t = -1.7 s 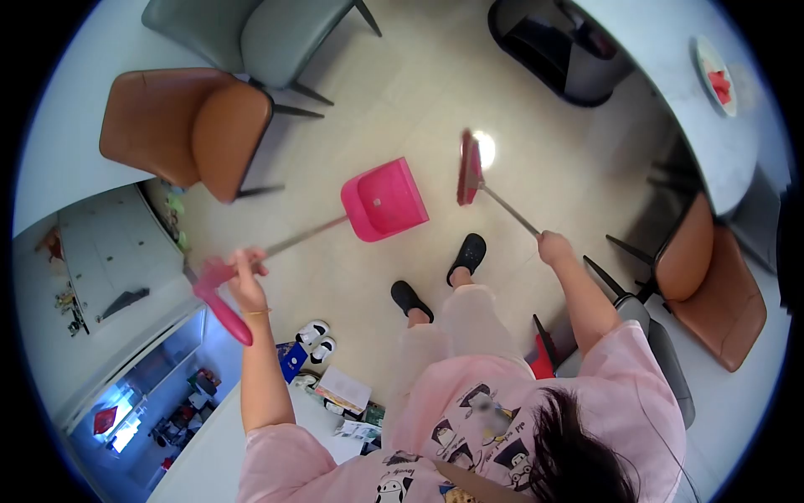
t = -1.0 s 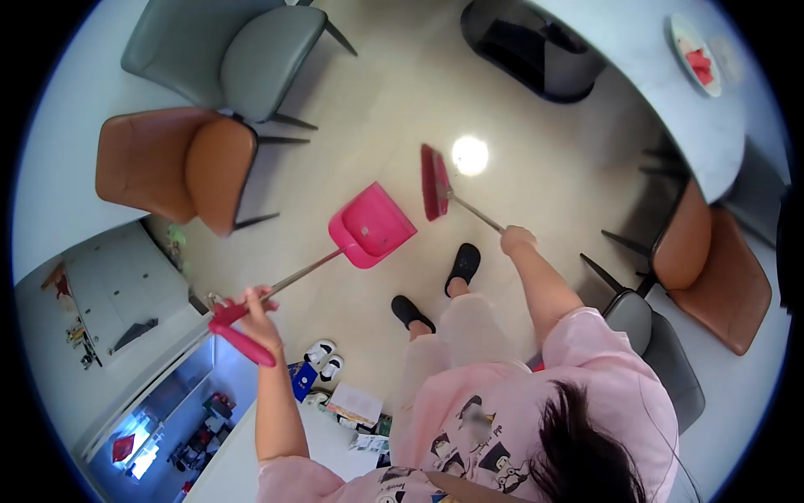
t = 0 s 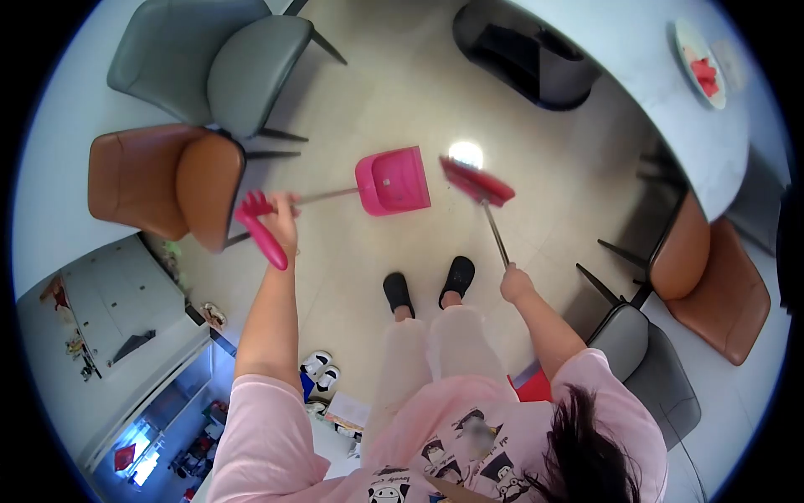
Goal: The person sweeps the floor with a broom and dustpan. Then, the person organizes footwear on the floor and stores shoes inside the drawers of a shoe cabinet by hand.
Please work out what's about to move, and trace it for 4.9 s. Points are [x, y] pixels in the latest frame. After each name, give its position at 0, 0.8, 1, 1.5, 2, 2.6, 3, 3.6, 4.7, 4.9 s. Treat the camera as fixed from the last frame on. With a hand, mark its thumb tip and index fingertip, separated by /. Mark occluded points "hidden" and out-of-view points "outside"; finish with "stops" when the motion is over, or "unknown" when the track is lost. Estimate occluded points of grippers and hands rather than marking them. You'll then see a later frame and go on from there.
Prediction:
red broom with metal handle: [485, 204] [367, 104] [374, 119] [484, 203] [565, 192] [467, 240] [445, 246] [379, 274] [316, 309] [330, 303]
pink long-handled dustpan: [391, 182] [327, 176] [331, 176] [360, 173] [386, 184] [347, 239] [325, 279] [289, 309] [278, 322] [278, 327]
left hand: [285, 193]/[293, 199] [285, 204]/[292, 207] [281, 210]/[288, 212] [267, 215]/[274, 219] [258, 202]/[264, 206] [236, 270]/[245, 271] [252, 298]/[261, 302] [252, 319]/[257, 320] [251, 348]/[255, 346] [246, 358]/[251, 357]
right hand: [511, 272]/[515, 268] [397, 140]/[404, 140] [436, 140]/[437, 133] [511, 281]/[519, 270] [555, 252]/[559, 250] [496, 310]/[499, 304] [444, 304]/[455, 300] [403, 339]/[412, 335] [354, 354]/[356, 355] [371, 356]/[375, 358]

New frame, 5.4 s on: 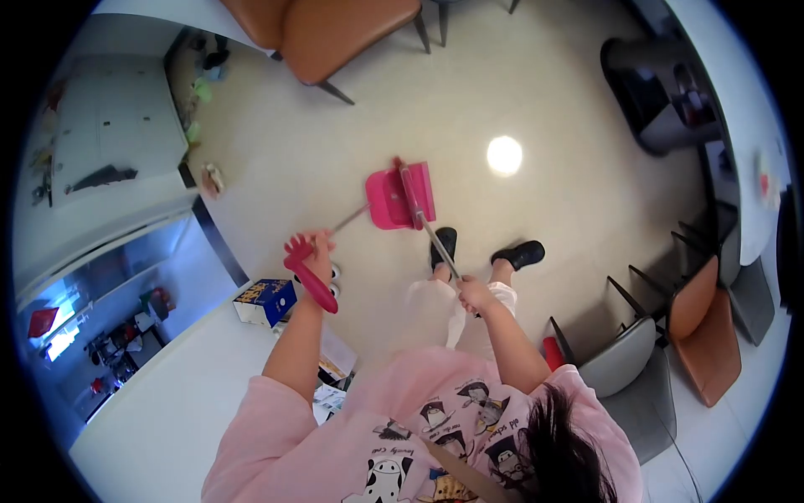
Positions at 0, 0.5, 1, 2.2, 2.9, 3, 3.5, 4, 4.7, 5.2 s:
red broom with metal handle: [421, 219] [568, 222] [405, 221] [457, 195] [433, 217] [413, 231] [445, 182] [414, 226] [353, 270] [440, 220]
pink long-handled dustpan: [394, 197] [412, 200] [411, 201] [389, 211] [371, 226] [367, 230] [364, 235] [338, 261] [310, 276] [309, 283]
left hand: [319, 234]/[324, 236] [315, 235]/[320, 238] [311, 237]/[319, 238] [311, 258]/[316, 258] [312, 274]/[314, 274] [312, 274]/[315, 274] [310, 285]/[312, 285] [303, 303]/[308, 302] [291, 310]/[295, 310] [291, 316]/[294, 315]
right hand: [459, 279]/[459, 285] [547, 271]/[547, 275] [442, 278]/[442, 283] [476, 256]/[480, 260] [474, 267]/[471, 271] [473, 271]/[470, 275] [479, 235]/[474, 243] [471, 281]/[465, 288] [399, 307]/[393, 312] [481, 273]/[472, 280]

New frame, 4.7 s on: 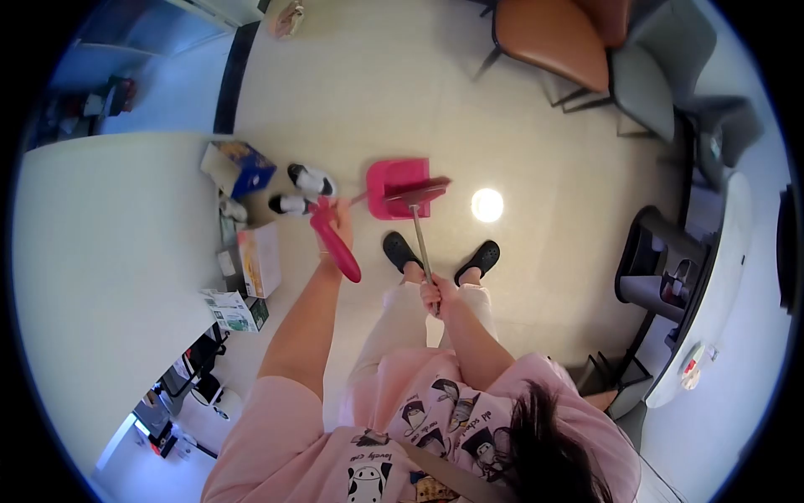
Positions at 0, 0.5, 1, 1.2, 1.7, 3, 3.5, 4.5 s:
red broom with metal handle: [415, 211] [528, 234] [514, 256] [493, 225] [407, 200] [495, 199] [449, 111] outside
pink long-handled dustpan: [396, 187] [388, 190] [387, 195] [387, 195] [384, 195] [366, 173] [313, 82] [263, 54]
left hand: [342, 203]/[343, 206] [332, 209]/[332, 209] [335, 206]/[332, 204] [330, 210]/[329, 210] [329, 210]/[328, 212] [264, 229]/[269, 232] [226, 119]/[227, 127] [209, 73]/[204, 85]
right hand: [432, 274]/[427, 275] [526, 293]/[517, 293] [513, 308]/[506, 308] [489, 283]/[483, 285] [449, 274]/[443, 281] [526, 269]/[526, 280] [504, 167]/[510, 187] outside

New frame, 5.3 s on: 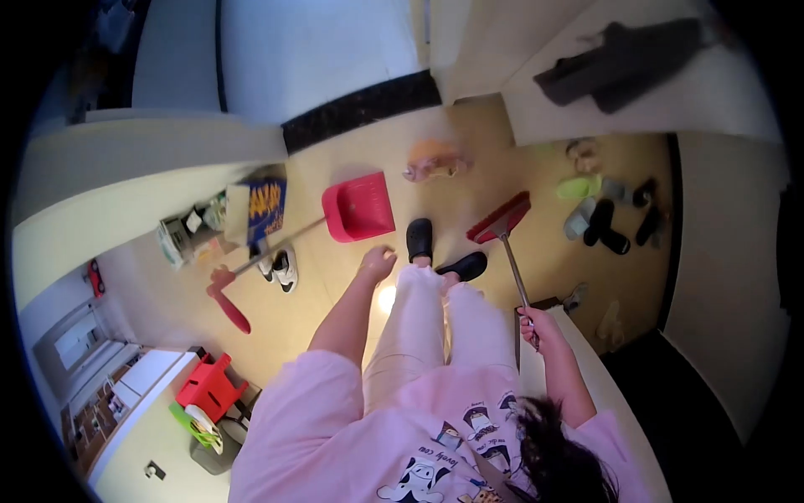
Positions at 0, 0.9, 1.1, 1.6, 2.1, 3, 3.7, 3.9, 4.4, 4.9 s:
red broom with metal handle: [504, 238] [483, 153] [482, 147] [527, 246] [572, 288] [586, 309] [603, 257] [607, 252] [627, 287] [642, 321]
small cream and orange cloth bag: [435, 161] [426, 155] [399, 164] [468, 207] [571, 248] [672, 19] hidden [709, 49] [718, 51] [777, 181]
left hand: [396, 256]/[391, 250] [415, 162]/[410, 158] [403, 169]/[399, 164] [473, 216]/[441, 201] [538, 216]/[531, 195] unknown
right hand: [525, 309]/[521, 313] [509, 223]/[500, 224] [497, 212]/[488, 215] [527, 299]/[527, 305] [561, 330]/[562, 344] [572, 344]/[576, 354] [589, 311]/[592, 322] [589, 305]/[592, 319] [604, 324]/[603, 336] [624, 340]/[625, 350]

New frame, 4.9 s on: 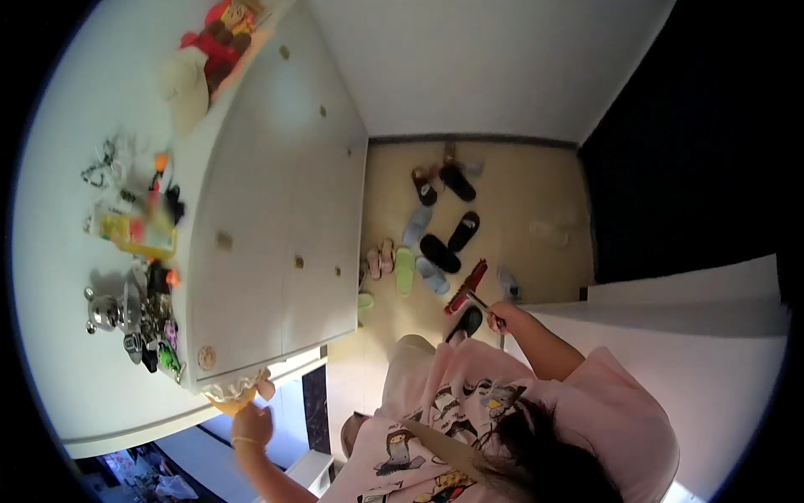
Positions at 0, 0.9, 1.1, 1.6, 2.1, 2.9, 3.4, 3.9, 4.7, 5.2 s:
red broom with metal handle: [471, 296] [540, 231] [542, 214] [526, 164] [517, 154] [511, 146] [419, 141] [399, 157] [391, 146] [394, 159]
left hand: [268, 411]/[259, 412] outside outside [453, 174]/[441, 181] [516, 300]/[509, 309] [475, 194]/[472, 198] [441, 217]/[441, 220] [473, 201]/[473, 208] [398, 179]/[397, 181] [386, 259]/[386, 262]
right hand: [485, 319]/[491, 322] [562, 241]/[562, 244] [555, 218]/[559, 222] [552, 168]/[557, 170] [546, 152]/[553, 152] [521, 134]/[523, 132] [452, 125]/[454, 127] [434, 153]/[437, 155] [368, 100]/[366, 103] [382, 167]/[380, 168]

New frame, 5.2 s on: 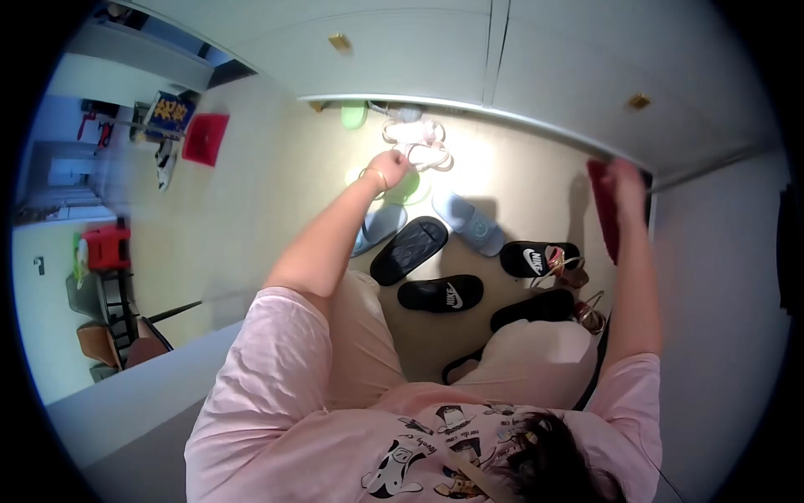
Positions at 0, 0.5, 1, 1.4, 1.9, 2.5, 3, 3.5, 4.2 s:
light green slipper: [407, 189] [407, 189] [407, 189] [397, 190] [416, 199] [428, 161] [479, 169] [479, 148] [497, 144]
light green slipper: [353, 114] [353, 114] [353, 114] [353, 114] [350, 166] [345, 128] [391, 122] [423, 117] [438, 114]
left hand: [409, 166]/[406, 166] [373, 191]/[375, 186] [361, 150]/[362, 138] [356, 140]/[353, 126] [340, 159]/[335, 136] [346, 136]/[324, 123] [385, 140]/[363, 116] [329, 38]/[332, 43] [333, 78]/[328, 72]
right hand: [615, 170]/[613, 166] [464, 233]/[463, 228] [416, 219]/[419, 206] [399, 194]/[404, 191] [415, 205]/[415, 209] [417, 166]/[419, 173] [459, 185]/[464, 182] [510, 172]/[506, 175] [562, 175]/[549, 168]

